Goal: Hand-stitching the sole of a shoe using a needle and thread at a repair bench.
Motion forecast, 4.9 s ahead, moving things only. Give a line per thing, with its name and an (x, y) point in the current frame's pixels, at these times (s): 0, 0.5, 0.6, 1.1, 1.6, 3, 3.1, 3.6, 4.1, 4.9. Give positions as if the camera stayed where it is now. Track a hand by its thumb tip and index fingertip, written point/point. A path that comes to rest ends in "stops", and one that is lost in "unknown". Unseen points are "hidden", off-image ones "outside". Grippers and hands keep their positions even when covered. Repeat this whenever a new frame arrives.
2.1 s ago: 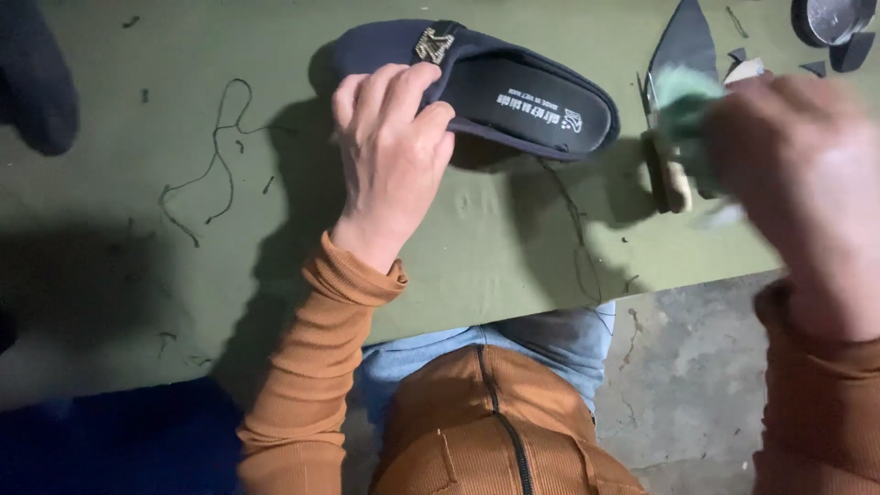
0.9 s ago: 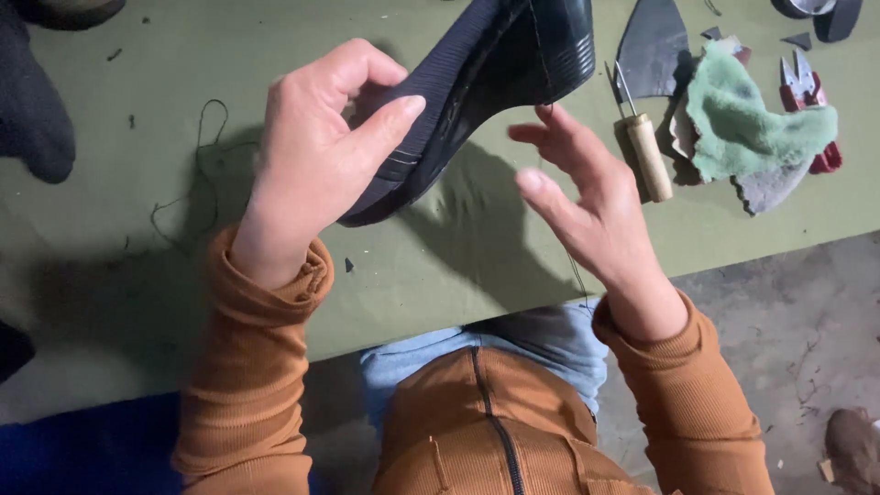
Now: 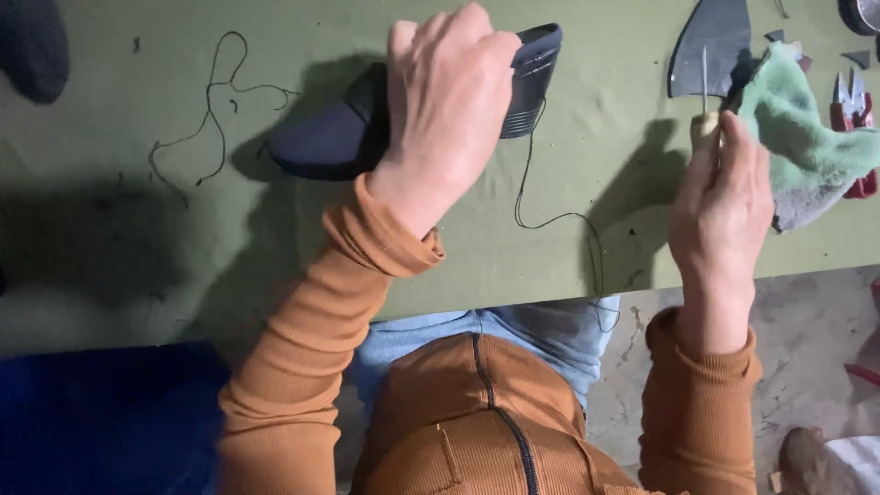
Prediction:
navy wedge shoe: (413, 110) (428, 119) (429, 123) (432, 125) (427, 125) (427, 132) (427, 134) (430, 138) (428, 142) (427, 146)
wooden-handled awl: (705, 127) (573, 204) (572, 206) (563, 202) (556, 198) (553, 181) (553, 183) (550, 188) (547, 189) (541, 190)
black stitching thread: (550, 221) (525, 225) stops
left hand: (492, 49)/(487, 81) (521, 93)/(526, 99) (523, 97)/(526, 111) (511, 97)/(526, 116) (508, 97)/(518, 122) (507, 107)/(521, 129) (509, 113)/(523, 130) (511, 120)/(525, 137) (516, 126)/(527, 139) (505, 138)/(522, 149)
right hand: (705, 138)/(720, 118) (570, 228)/(583, 180) (573, 224)/(575, 179) (566, 219)/(568, 175) (557, 221)/(563, 171) (563, 204)/(558, 159) (558, 202)/(556, 162) (552, 207)/(554, 165) (548, 206)/(551, 166) (534, 204)/(544, 165)

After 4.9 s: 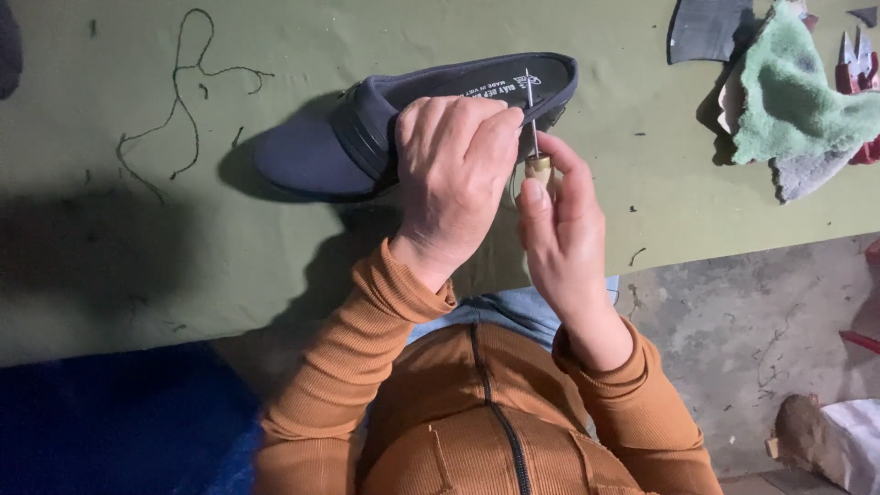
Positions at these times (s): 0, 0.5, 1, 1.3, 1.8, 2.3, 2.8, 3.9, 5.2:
navy wedge shoe: (413, 124) (412, 124) (408, 130) (408, 132) (406, 136) (409, 132) (407, 126) (410, 123) (412, 103)
wooden-handled awl: (538, 168) (554, 204) (553, 220) (552, 215) (559, 215) (548, 237) (557, 241) (595, 276) (679, 155)
left hand: (496, 111)/(515, 123) (503, 116)/(514, 127) (494, 121)/(515, 135) (498, 123)/(510, 137) (498, 124)/(505, 143) (498, 134)/(510, 152) (495, 144)/(506, 158) (513, 115)/(513, 135) (511, 105)/(514, 103)
right hand: (531, 184)/(539, 141) (570, 215)/(543, 192) (575, 220)/(546, 200) (553, 228)/(559, 194) (580, 218)/(555, 197) (557, 239)/(539, 216) (562, 238)/(551, 215) (619, 276)/(577, 258) (586, 145)/(614, 113)

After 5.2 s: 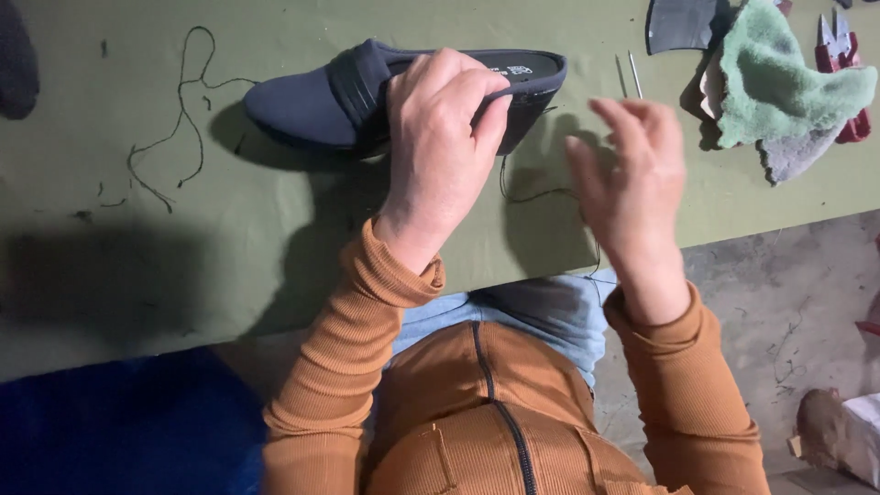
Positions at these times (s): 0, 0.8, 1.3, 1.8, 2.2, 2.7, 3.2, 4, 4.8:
wooden-handled awl: (643, 121) (643, 121) (643, 121) (643, 121) (643, 121) (649, 139) (582, 196) (568, 182) (570, 202)
black stitching thread: (539, 195) (512, 157) (587, 207) (586, 202) (554, 192) (552, 190) (534, 195) (526, 200) (513, 189)
left hand: (498, 97)/(500, 94) (482, 99)/(496, 85) (496, 123)/(508, 91) (515, 144)/(502, 145) (508, 118)/(499, 124) (508, 112)/(507, 114) (511, 114)/(507, 120) (520, 132)/(517, 141) (507, 120)/(509, 125)
right hand: (575, 134)/(599, 102) (509, 157)/(512, 165) (485, 174)/(489, 173) (493, 184)/(491, 183) (639, 150)/(664, 127) (657, 178)/(671, 138) (586, 226)/(589, 191) (563, 211)/(560, 178) (567, 224)/(567, 193)

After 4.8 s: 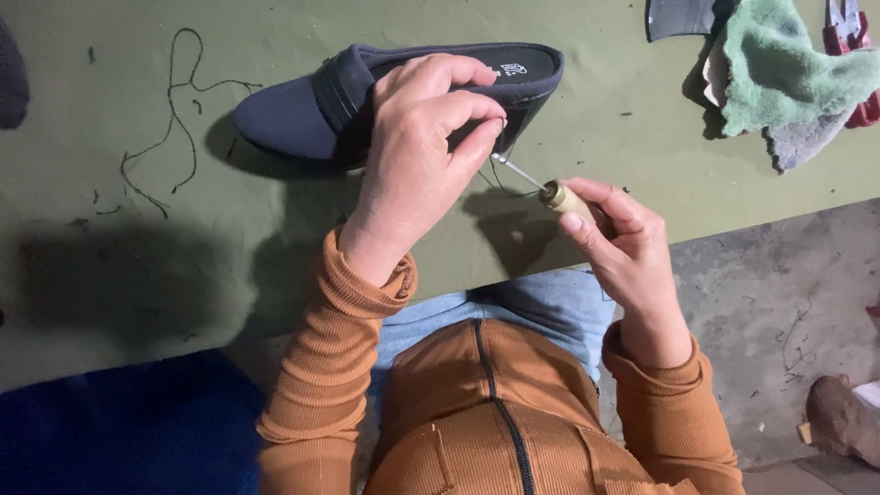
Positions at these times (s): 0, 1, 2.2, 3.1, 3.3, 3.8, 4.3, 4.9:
wooden-handled awl: (561, 199) (611, 173) (565, 186) stops
black stitching thread: (506, 184) (540, 185) (516, 186) (518, 188) (522, 187) (516, 186) (517, 200) (526, 202)
left hand: (496, 114)/(498, 120) (503, 138)/(499, 153) (482, 124)/(483, 144) (502, 137)/(472, 158) (499, 146)/(467, 164) (489, 145)/(453, 165) (498, 123)/(461, 141) (496, 113)/(490, 125)
right hand: (563, 219)/(563, 187) (614, 201)/(632, 165) (572, 209)/(573, 178) stops

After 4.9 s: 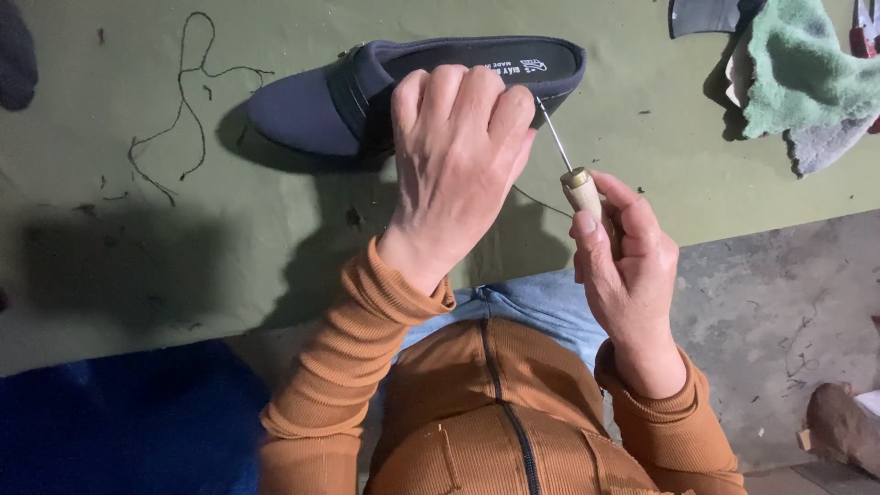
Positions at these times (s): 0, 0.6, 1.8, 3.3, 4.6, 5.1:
wooden-handled awl: (580, 188) (579, 196) (578, 192) (556, 198) (550, 185) (548, 180)
black stitching thread: (539, 201) (539, 200) (535, 198) (522, 188) stops
left hand: (512, 108)/(506, 120) (526, 105)/(514, 117) (490, 104)/(495, 132) (503, 119)/(519, 131) (497, 103)/(516, 117) (487, 104)/(517, 117)
right hand: (586, 214)/(587, 180) (587, 223)/(589, 187) (584, 218)/(587, 184) (549, 219)/(571, 186) (555, 205)/(552, 176) (543, 200)/(554, 170)

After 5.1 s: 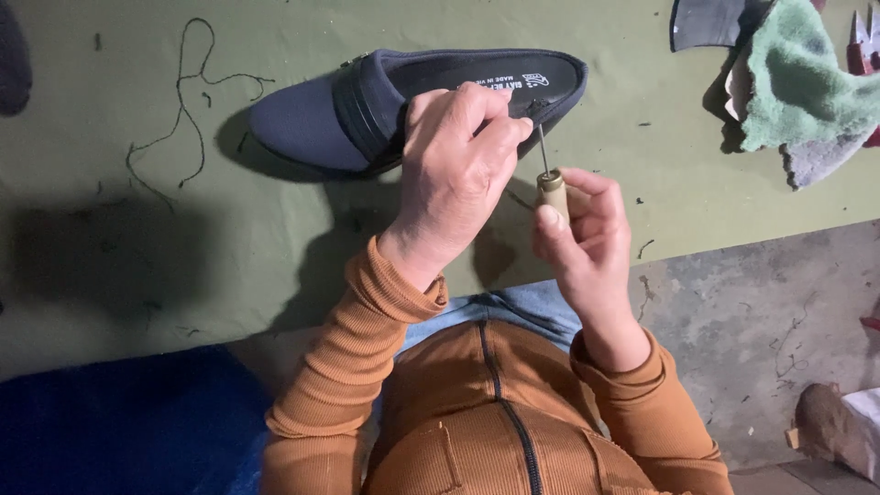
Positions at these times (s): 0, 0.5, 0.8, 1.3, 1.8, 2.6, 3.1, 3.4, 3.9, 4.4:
wooden-handled awl: (551, 190) (559, 182) (552, 183) (555, 181) (546, 173) (533, 180) (540, 204) (541, 212) (554, 215) (556, 223)
left hand: (492, 115)/(522, 129) (503, 104)/(526, 126) (506, 106)/(525, 125) (497, 110)/(527, 124) (506, 115)/(510, 137) (512, 147)/(509, 143) (503, 138)/(511, 141) (502, 140)/(508, 143) (500, 129)/(510, 132) (504, 135)/(506, 134)
right hand: (546, 210)/(557, 179) (552, 199)/(574, 173) (549, 206)/(556, 176) (550, 201)/(569, 170) (542, 198)/(565, 165) (546, 206)/(529, 175) (540, 227)/(542, 199) (556, 232)/(539, 220) (548, 237)/(569, 203) (577, 238)/(546, 219)

